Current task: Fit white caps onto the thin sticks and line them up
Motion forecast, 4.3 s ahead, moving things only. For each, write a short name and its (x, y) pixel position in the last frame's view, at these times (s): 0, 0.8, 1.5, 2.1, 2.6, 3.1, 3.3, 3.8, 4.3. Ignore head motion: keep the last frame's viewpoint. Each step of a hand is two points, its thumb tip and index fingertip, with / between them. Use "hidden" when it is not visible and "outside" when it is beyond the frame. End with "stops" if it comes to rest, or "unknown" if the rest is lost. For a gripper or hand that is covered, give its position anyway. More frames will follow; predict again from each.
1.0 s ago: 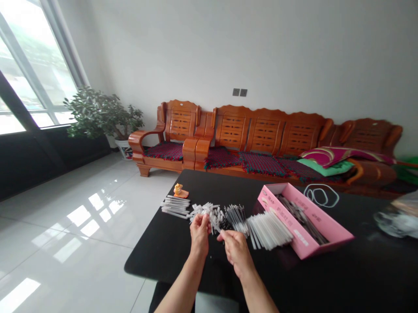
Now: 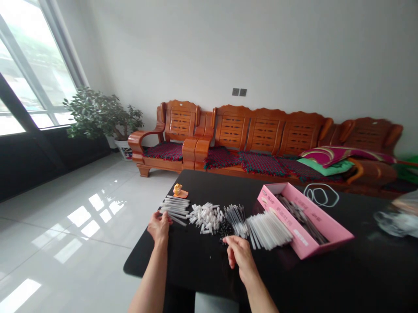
translucent white pen: (197, 223) (174, 215) (170, 216) stops
right hand: (226, 235)/(223, 240) (249, 239)/(248, 242) (253, 237)/(253, 240) (252, 240)/(252, 248) (252, 241)/(252, 246) stops

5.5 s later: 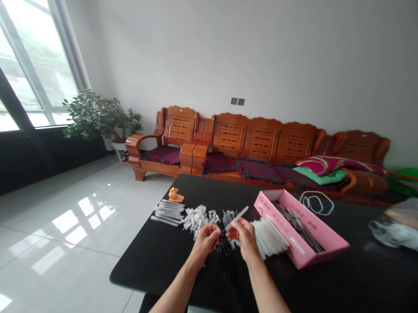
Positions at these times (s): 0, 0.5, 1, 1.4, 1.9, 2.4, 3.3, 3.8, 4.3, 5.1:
translucent white pen barrel: (237, 218) (225, 230) (238, 236) (238, 236) (236, 232) stops
small black pen tip: hidden hidden hidden (213, 233) (220, 235) (221, 235) hidden hidden hidden hidden
left hand: (221, 228)/(220, 234) (208, 216)/(216, 217) (213, 235)/(214, 233) (215, 231)/(215, 232) (221, 234)/(220, 235) (222, 234)/(221, 235) (216, 228)/(220, 240) (219, 231)/(219, 235) (218, 230)/(219, 238) (220, 232)/(219, 239)
right hand: (232, 221)/(232, 225) (221, 231)/(220, 233) (235, 237)/(235, 239) (235, 236)/(235, 237) (232, 231)/(233, 232) (231, 229)/(231, 232) (230, 230)/(230, 233) stops

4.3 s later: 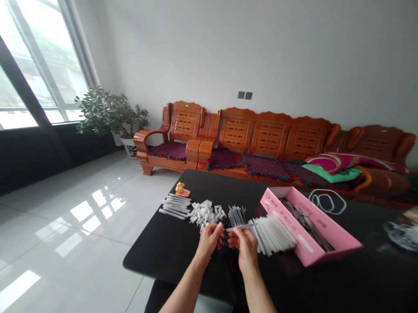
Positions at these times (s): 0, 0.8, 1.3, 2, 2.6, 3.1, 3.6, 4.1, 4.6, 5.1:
translucent white pen barrel: (240, 228) (240, 227) (240, 230) (240, 234) (237, 236) (216, 232) (218, 232) (218, 234) (218, 233) (215, 235)
small white cap: hidden hidden hidden hidden hidden (205, 216) (209, 219) (211, 222) (212, 223) hidden
left hand: (224, 225)/(225, 232) (226, 227)/(225, 233) (228, 235)/(225, 237) (217, 231)/(218, 231) (208, 221)/(206, 225) (208, 214)/(207, 214) (211, 217)/(211, 217) (213, 216)/(212, 226) (215, 220)/(214, 226) (211, 221)/(206, 214)
right hand: (234, 225)/(235, 230) (235, 226)/(234, 230) (235, 227)/(235, 234) (238, 231)/(238, 236) (234, 238)/(233, 242) (224, 243)/(223, 250) (225, 242)/(224, 250) (221, 240)/(218, 249) (223, 237)/(218, 245) (222, 239)/(219, 249)

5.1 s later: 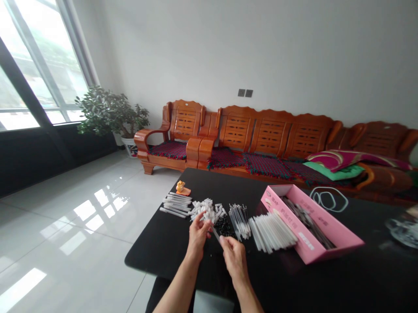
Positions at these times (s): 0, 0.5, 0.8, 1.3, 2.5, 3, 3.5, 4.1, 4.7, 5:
translucent white pen barrel: (216, 233) (207, 230) (172, 216) (172, 216) (167, 214) stops
left hand: (211, 219)/(207, 213) (199, 215)/(195, 211) (166, 211)/(160, 208) (167, 212)/(161, 208) (188, 214)/(192, 207) (188, 213)/(191, 210) (190, 211)/(193, 206) (190, 204)/(189, 198) (192, 204)/(195, 200) (191, 203)/(195, 201)
right hand: (222, 236)/(219, 247) (223, 237)/(220, 248) (229, 240)/(227, 251) (230, 242)/(228, 251) (231, 242)/(227, 250) (230, 243)/(227, 251) (230, 243)/(227, 250) (230, 243)/(227, 251) stops

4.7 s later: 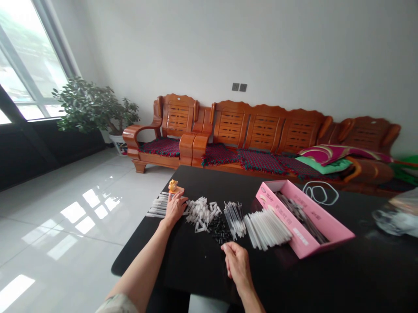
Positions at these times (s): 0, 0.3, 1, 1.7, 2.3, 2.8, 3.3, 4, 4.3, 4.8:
translucent white pen barrel: hidden hidden hidden hidden hidden (252, 226) (247, 236) (247, 236) (248, 237) (243, 221)
thin pen refill: hidden hidden hidden hidden hidden hidden hidden hidden (228, 225) (218, 239)
left hand: (185, 203)/(189, 199) (185, 202)/(189, 200) (164, 214)/(166, 197) (166, 215)/(165, 201) (187, 227)/(192, 221) (188, 227)/(192, 222) (219, 222)/(219, 223) (229, 217)/(228, 216) (225, 212)/(225, 214) (221, 229)/(220, 232)
right hand: (225, 243)/(222, 253) (225, 243)/(222, 253) (225, 243)/(222, 252) (225, 244)/(222, 254) (255, 233)/(254, 234) (256, 232)/(256, 233) (247, 236)/(246, 241) (247, 238)/(246, 242) (248, 238)/(247, 243) (243, 222)/(242, 227)

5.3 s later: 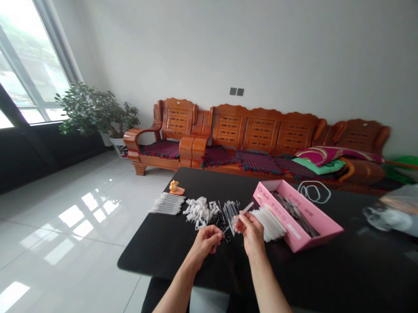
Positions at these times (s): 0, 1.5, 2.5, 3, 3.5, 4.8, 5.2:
translucent white pen barrel: (244, 212) (238, 224) (235, 221) stops
left hand: (224, 233)/(223, 238) (211, 227)/(211, 227) (219, 224)/(218, 224) (220, 225)/(218, 225) (221, 226)/(220, 226) (219, 221)/(221, 229) (222, 225)/(220, 226)
right hand: (240, 214)/(241, 213) (238, 224)/(239, 223) (233, 220)/(237, 220) stops

